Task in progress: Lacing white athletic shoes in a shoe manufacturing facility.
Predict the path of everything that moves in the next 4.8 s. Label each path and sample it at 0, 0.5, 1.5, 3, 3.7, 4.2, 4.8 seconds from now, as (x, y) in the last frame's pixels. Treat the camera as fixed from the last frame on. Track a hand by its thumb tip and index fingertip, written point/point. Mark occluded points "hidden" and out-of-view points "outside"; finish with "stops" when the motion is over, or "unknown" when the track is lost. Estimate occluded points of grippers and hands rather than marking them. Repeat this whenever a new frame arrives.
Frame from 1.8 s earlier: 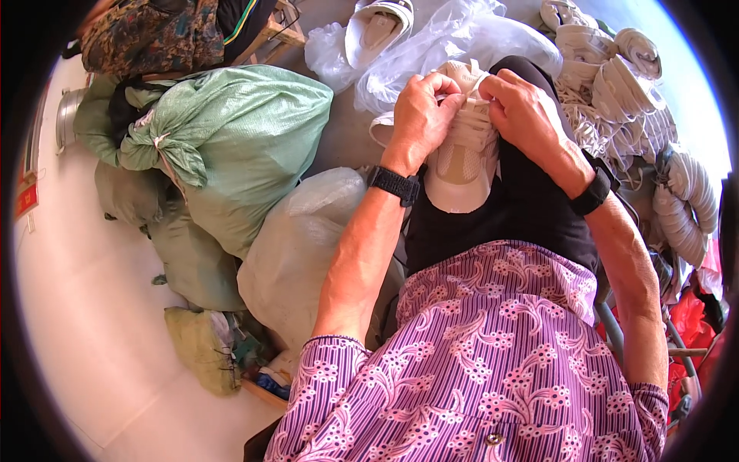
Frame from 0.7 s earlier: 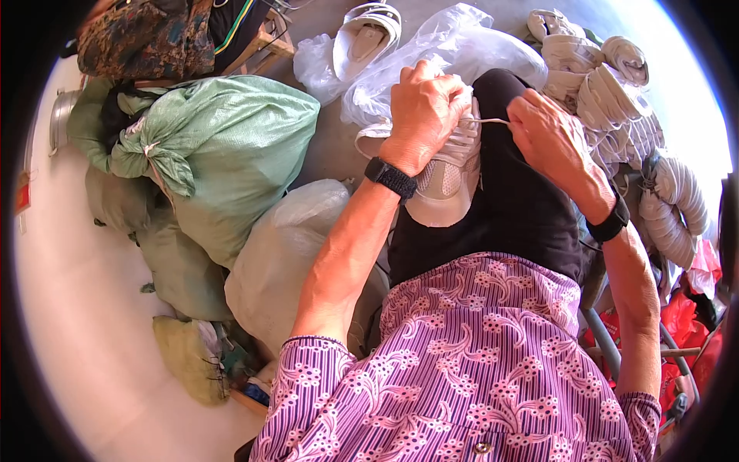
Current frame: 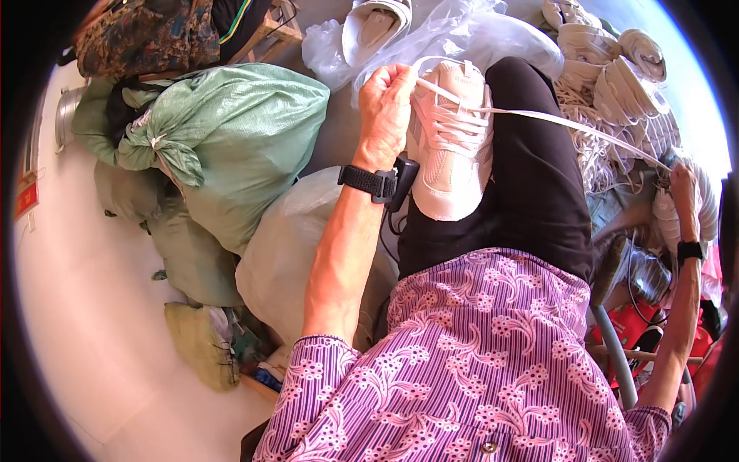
flat white shoelace: (479, 111) (466, 124) (470, 122) (479, 118) (468, 116) (471, 117) (458, 113)
left hand: (412, 68)/(409, 70) (453, 106)/(449, 103) (451, 104)/(446, 109) (444, 90)/(445, 71) (397, 109)/(388, 119) (151, 182)/(170, 186) (256, 162)/(255, 162)
right hand: (672, 165)/(672, 167) (500, 120)/(503, 115) (511, 119)/(513, 117) (558, 141)/(563, 140) (607, 166)/(611, 169) (698, 222)/(695, 212) (518, 106)/(523, 104)

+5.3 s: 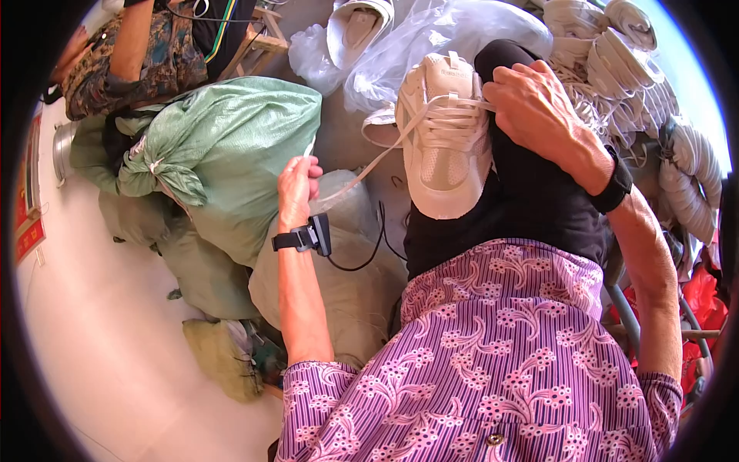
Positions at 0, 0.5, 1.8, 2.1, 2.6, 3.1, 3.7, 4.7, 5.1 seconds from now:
left hand: (307, 162)/(315, 159) (374, 89)/(382, 89) (416, 96)/(413, 104) (418, 90)/(413, 99) (415, 101)/(416, 114) (422, 101)/(423, 114) (354, 98)/(372, 100) (379, 93)/(373, 90) (364, 84)/(372, 72)
right hand: (502, 102)/(498, 102) (508, 108)/(503, 106) (489, 103)/(493, 101) (485, 90)/(488, 89) (433, 76)/(428, 74) (437, 90)/(431, 89) (497, 61)/(490, 51) (571, 59)/(574, 58) (568, 65)/(571, 65)

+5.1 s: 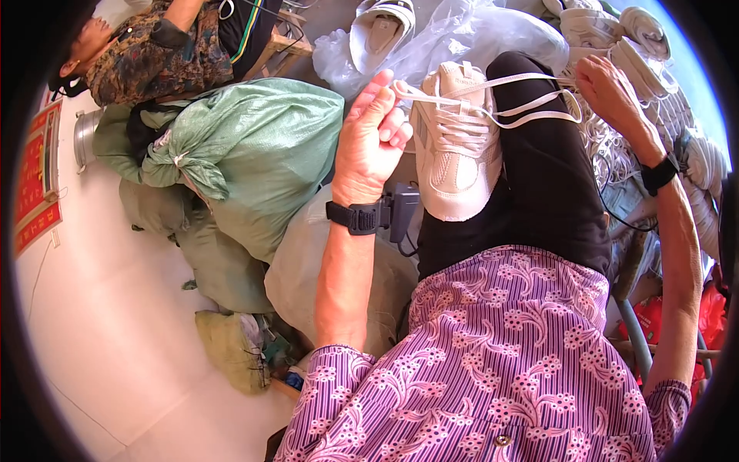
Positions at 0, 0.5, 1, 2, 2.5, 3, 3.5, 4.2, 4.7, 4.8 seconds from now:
left hand: (385, 92)/(393, 80) (401, 96)/(415, 100) (437, 105)/(441, 98) (438, 102)/(440, 97) (442, 102)/(450, 96) (444, 108)/(447, 101) (437, 105)/(440, 100) (445, 117)/(447, 112) (445, 103)/(447, 98) (444, 98)/(444, 95)
right hand: (584, 76)/(586, 76) (659, 73)/(659, 72) (507, 77)/(510, 75) (512, 52)/(515, 50) (497, 67)/(502, 64) (492, 74)/(496, 70) (508, 51)/(515, 49) (504, 85)/(505, 82) (496, 72)/(496, 66) (496, 72)/(497, 66)

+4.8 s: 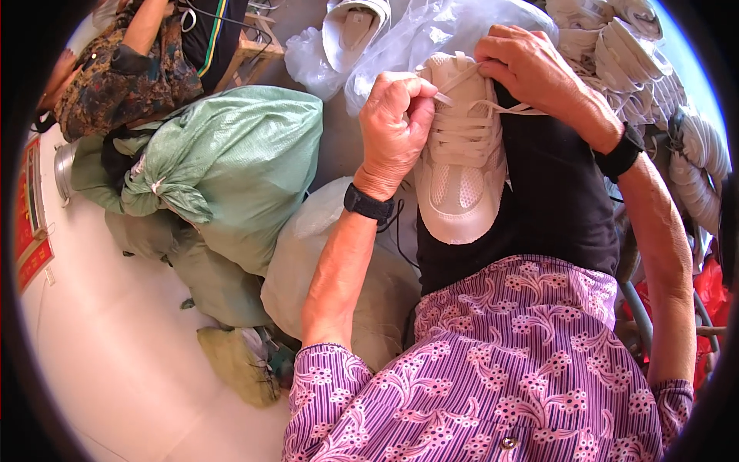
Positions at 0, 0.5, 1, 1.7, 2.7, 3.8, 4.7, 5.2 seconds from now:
white athletic shoe: (461, 150) (471, 158) (460, 150) (461, 152) (471, 167) (441, 152) stops
flat white shoelace: (464, 115) (480, 119) (468, 111) (475, 117) (498, 121) (453, 123) (452, 119) (481, 109)
left hand: (430, 96)/(431, 92) (433, 107)/(436, 105) (428, 102)/(429, 97) (437, 100)/(440, 91) (472, 101)/(479, 93) (457, 96)/(460, 103) (442, 92)/(446, 92) (470, 101)/(468, 105)
right hand: (486, 62)/(487, 56) (529, 42)/(533, 45) (502, 44)/(501, 33) (501, 66)/(499, 59) (528, 93)/(532, 83) (482, 107)/(479, 108) (459, 96)/(454, 92) (491, 10)/(488, 30)

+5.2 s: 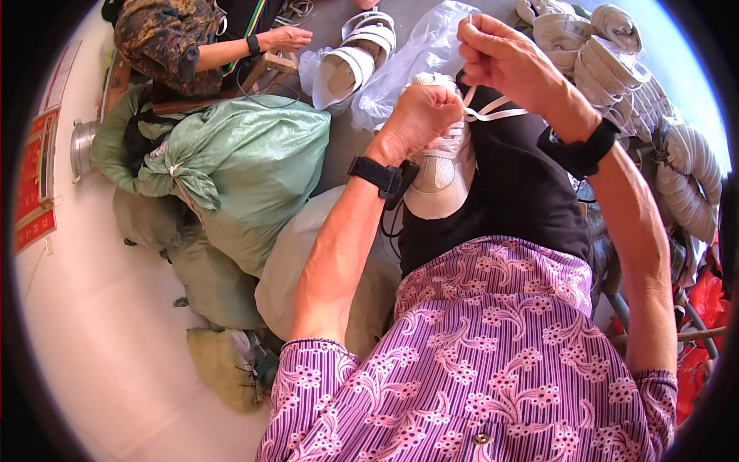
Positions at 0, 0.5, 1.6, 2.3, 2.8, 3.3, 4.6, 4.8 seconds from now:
flat white shoelace: (468, 113) (478, 110) (497, 102) (447, 112) (443, 110) (438, 116) stops
left hand: (461, 112)/(460, 116) (444, 81)/(440, 72) (485, 102)/(479, 99) (335, 97)/(347, 97) (255, 120)/(268, 109) (243, 151)/(250, 138) (404, 104)/(403, 117) (404, 104)/(403, 117)

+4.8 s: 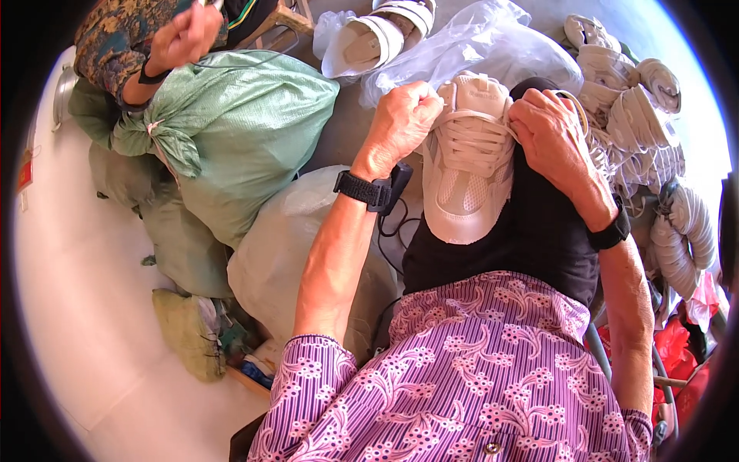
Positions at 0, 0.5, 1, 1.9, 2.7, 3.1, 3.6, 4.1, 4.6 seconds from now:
flat white shoelace: (472, 127) (476, 125) (471, 128) (475, 136) (465, 144) (478, 119) (487, 113) (482, 111) (481, 133)
left hand: (439, 100)/(432, 111) (450, 91)/(443, 103) (442, 101)/(441, 119) (446, 109)/(442, 123) (442, 106)/(436, 122) (381, 80)/(396, 78) (415, 82)/(411, 60) (416, 80)/(407, 76) (500, 106)/(498, 110)
right hand: (523, 121)/(517, 120) (521, 119)/(519, 118) (481, 93)/(477, 92) (461, 103)/(456, 104) (459, 104)/(457, 99) (552, 88)/(550, 86) (609, 115)/(611, 116) (573, 113)/(574, 104) (518, 123)/(521, 128)

